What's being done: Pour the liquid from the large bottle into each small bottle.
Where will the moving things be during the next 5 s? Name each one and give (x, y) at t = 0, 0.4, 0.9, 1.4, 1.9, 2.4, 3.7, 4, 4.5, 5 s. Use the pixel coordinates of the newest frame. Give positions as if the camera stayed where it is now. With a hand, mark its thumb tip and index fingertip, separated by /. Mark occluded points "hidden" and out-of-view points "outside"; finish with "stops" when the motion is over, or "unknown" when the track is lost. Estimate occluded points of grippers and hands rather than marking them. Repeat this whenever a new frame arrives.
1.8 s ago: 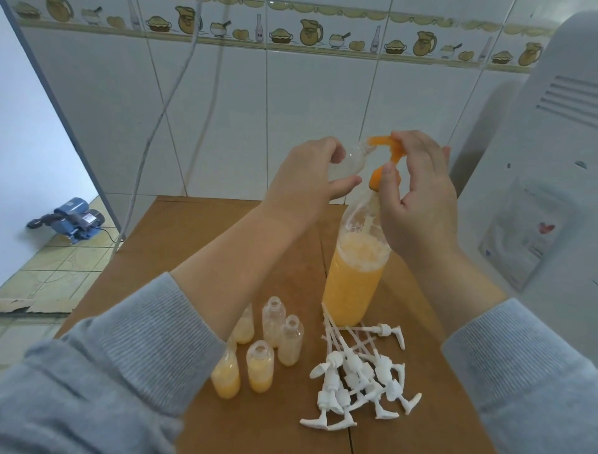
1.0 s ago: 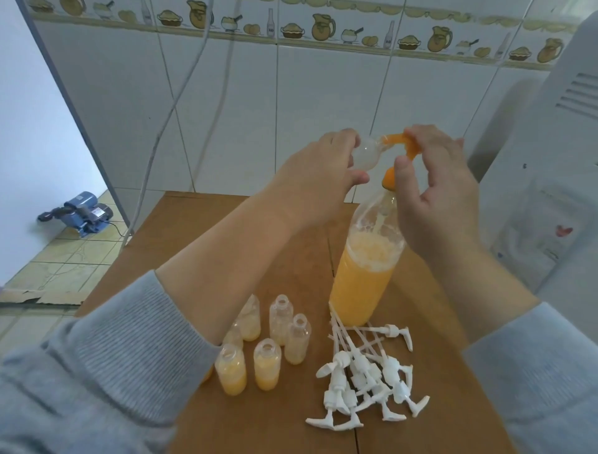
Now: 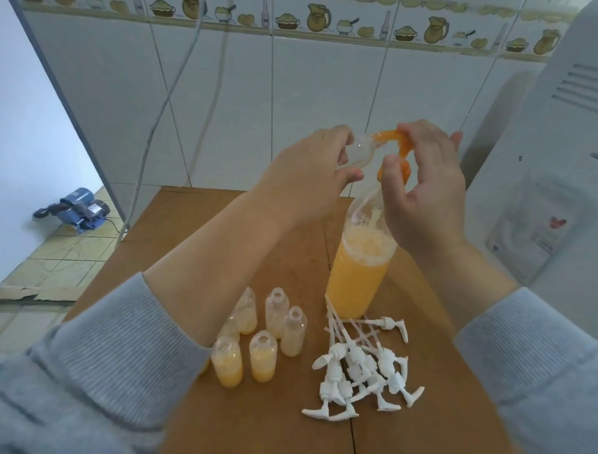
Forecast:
left hand: (361, 168)/(352, 143) (357, 172)/(348, 150) (358, 171)/(349, 149) (361, 171)/(351, 148) (361, 170)/(354, 145) (362, 168)/(355, 143) (358, 168)/(350, 141) (365, 165)/(359, 135) (365, 164)/(359, 135) (352, 161)/(344, 131)
right hand: (394, 152)/(399, 127) (392, 158)/(396, 139) (390, 156)/(393, 139) (396, 152)/(394, 138) (407, 152)/(397, 138) (408, 149)/(400, 134) (386, 155)/(387, 135) (398, 154)/(398, 134) (398, 148)/(398, 131) (401, 137)/(393, 122)

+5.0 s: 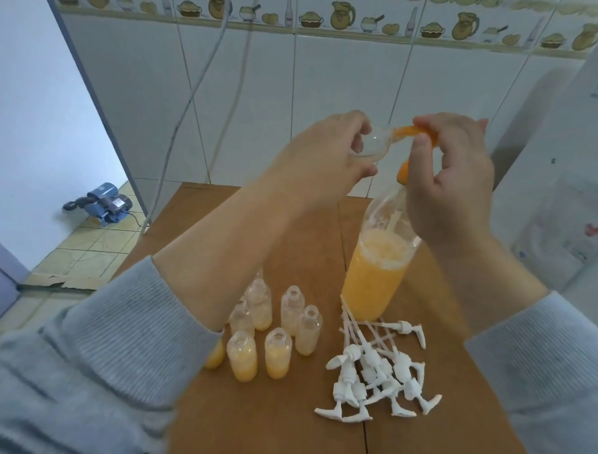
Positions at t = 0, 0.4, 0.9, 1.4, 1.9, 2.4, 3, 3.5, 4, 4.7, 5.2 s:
small clear plastic bottle: (371, 145) (195, 196) (162, 280) (190, 289) hidden hidden (193, 296) hidden hidden hidden hidden
small clear plastic bottle: hidden (217, 298) (217, 298) (217, 298) (217, 297) (215, 302) (203, 270) (317, 169) (375, 150) (383, 147) (381, 146)
left hand: (376, 160)/(368, 129) (228, 192)/(215, 170) (172, 274)/(167, 259) (197, 290)/(197, 277) (226, 291)/(212, 282) (221, 291)/(212, 281) (227, 269)/(210, 255) (343, 148)/(335, 150) (380, 162)/(375, 131) (390, 153)/(391, 119) (387, 151)/(389, 115)
right hand: (428, 135)/(420, 120) (426, 143)/(422, 118) (432, 146)/(428, 122) (430, 147)/(426, 122) (430, 146)/(426, 121) (430, 146)/(426, 121) (427, 146)/(424, 121) (423, 143)/(418, 119) (422, 144)/(417, 121) (441, 140)/(425, 124) (424, 135)/(422, 118)

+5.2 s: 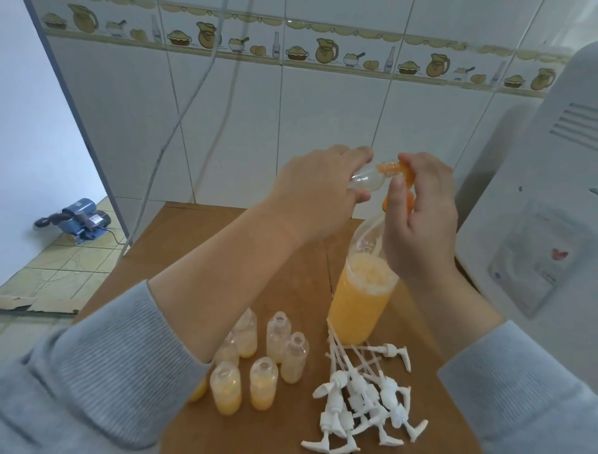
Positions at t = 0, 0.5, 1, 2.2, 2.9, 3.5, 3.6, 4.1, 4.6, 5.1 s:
small clear plastic bottle: (364, 180) (368, 182) (364, 184) (370, 186) (365, 194) stops
left hand: (370, 184)/(372, 149) (374, 187)/(376, 155) (371, 192)/(374, 158) (376, 193)/(379, 158) (370, 199)/(370, 167) (371, 200)/(370, 167) (371, 197)/(370, 162) (370, 198)/(371, 164) (368, 199)/(368, 167) (371, 202)/(368, 171)
right hand: (404, 172)/(402, 154) (420, 175)/(408, 157) (415, 180)/(405, 162) (426, 182)/(410, 167) (408, 190)/(400, 173) (406, 194)/(400, 175) (407, 189)/(402, 170) stops

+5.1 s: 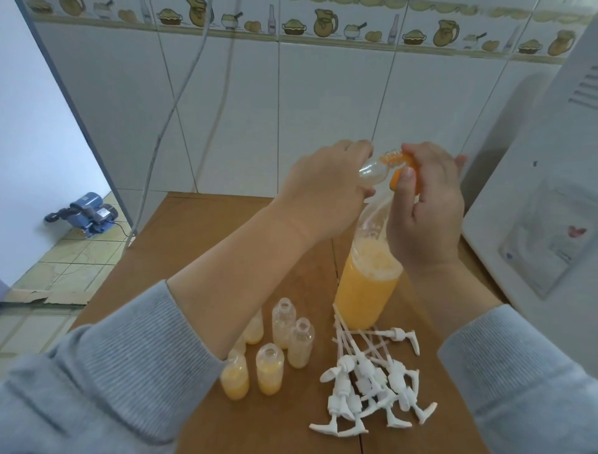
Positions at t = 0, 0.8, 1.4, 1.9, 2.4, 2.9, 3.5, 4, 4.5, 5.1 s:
small clear plastic bottle: (371, 173) (322, 351) (309, 378) stops
small clear plastic bottle: (238, 346) (238, 346) (238, 346) (234, 338) (231, 332) (210, 283) (347, 165) (363, 160) (367, 166) (366, 169)
left hand: (374, 181)/(371, 149) (344, 366)/(340, 317) (326, 384)/(328, 333) (239, 300)/(235, 275) (236, 331)/(227, 313) (227, 278)/(210, 270) (350, 179)/(342, 141) (363, 176)/(362, 133) (366, 177)/(367, 132) (370, 174)/(373, 130)
right hand: (416, 166)/(409, 150) (430, 145)/(413, 131) (426, 151)/(416, 130) (425, 151)/(414, 131) (425, 151)/(414, 131) (423, 151)/(413, 131) (423, 150)/(414, 129) (416, 162)/(411, 143) (411, 164)/(408, 145) (416, 164)/(405, 149)

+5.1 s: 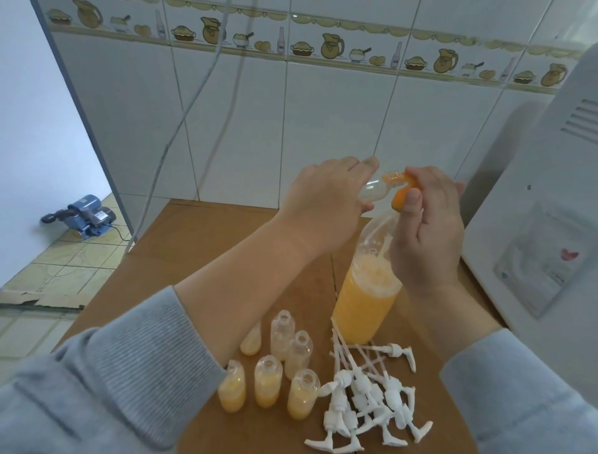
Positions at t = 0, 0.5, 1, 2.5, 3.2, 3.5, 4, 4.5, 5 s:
small clear plastic bottle: (373, 190) (366, 186) (377, 185) (378, 180) (383, 184) (380, 177) (382, 178) (388, 176) (384, 181)
left hand: (374, 193)/(378, 152) (370, 186)/(373, 148) (382, 184)/(387, 142) (380, 181)/(385, 136) (381, 185)/(388, 144) (376, 181)/(383, 140) (379, 179)/(386, 135) (383, 177)/(390, 140) (378, 184)/(386, 147)
right hand: (419, 186)/(407, 171) (411, 177)/(401, 165) (428, 183)/(414, 166) (420, 177)/(413, 159) (436, 186)/(417, 165) (434, 175)/(413, 159) (448, 169)/(415, 159) (442, 173)/(422, 158) (421, 180)/(417, 159)

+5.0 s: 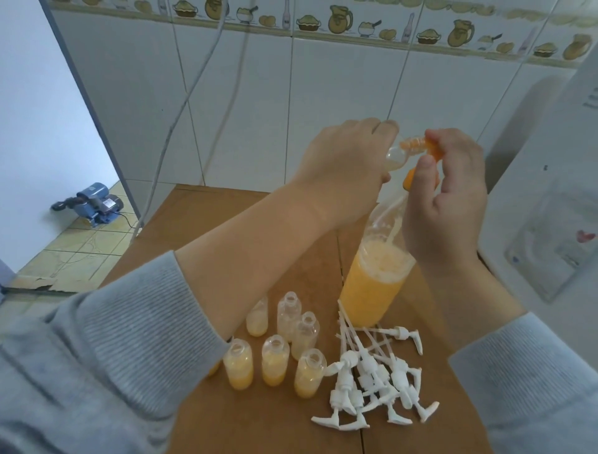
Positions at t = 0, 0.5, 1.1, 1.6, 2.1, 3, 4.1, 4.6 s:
small clear plastic bottle: (393, 158) (387, 162) (218, 217) (209, 291) (220, 317) (223, 328) (223, 328) hidden
small clear plastic bottle: hidden hidden (218, 284) (218, 284) (218, 284) (223, 284) (347, 161) (372, 162)
left hand: (387, 161)/(396, 123) (386, 166)/(392, 128) (259, 213)/(245, 180) (234, 292)/(222, 268) (232, 318)/(227, 288) (229, 291)/(221, 269) (360, 173)/(346, 150) (390, 174)/(370, 159)

